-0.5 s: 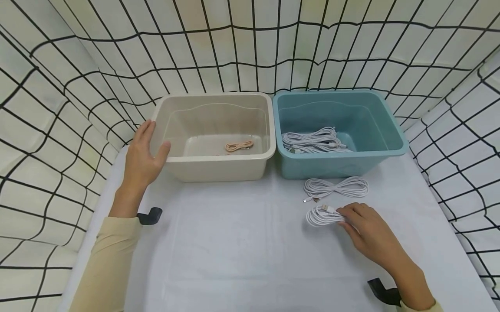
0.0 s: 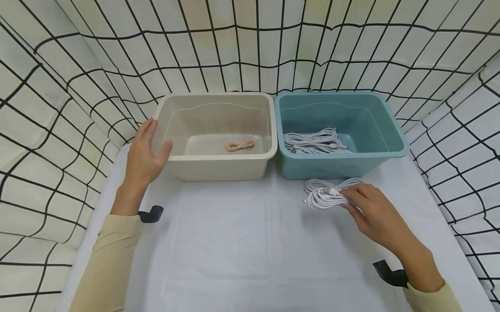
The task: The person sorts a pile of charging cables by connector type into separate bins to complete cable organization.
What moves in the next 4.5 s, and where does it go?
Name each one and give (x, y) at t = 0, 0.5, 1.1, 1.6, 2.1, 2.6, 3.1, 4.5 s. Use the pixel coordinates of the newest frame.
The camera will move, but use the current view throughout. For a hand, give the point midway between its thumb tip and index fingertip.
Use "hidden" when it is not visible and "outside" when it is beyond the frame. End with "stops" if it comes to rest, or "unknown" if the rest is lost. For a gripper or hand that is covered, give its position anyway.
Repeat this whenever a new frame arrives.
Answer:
coiled white charging cable: (329, 198) (334, 178) (335, 148) (329, 129) hidden hidden hidden hidden
right hand: (333, 201) (334, 179) (338, 150) (330, 130) (329, 127) (333, 151) (329, 178) (319, 189)

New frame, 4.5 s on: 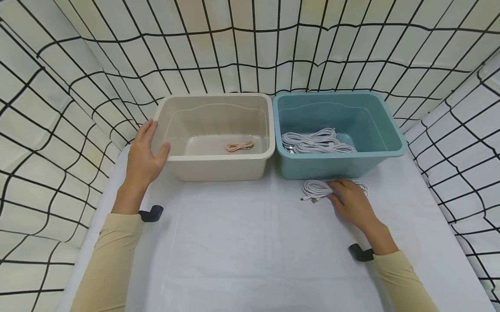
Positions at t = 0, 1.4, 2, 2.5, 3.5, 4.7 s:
coiled white charging cable: (332, 189) (328, 205) (325, 201) (327, 181) (331, 120) (316, 133)
right hand: (318, 188) (319, 205) (319, 200) (323, 182) (331, 124) (320, 109)

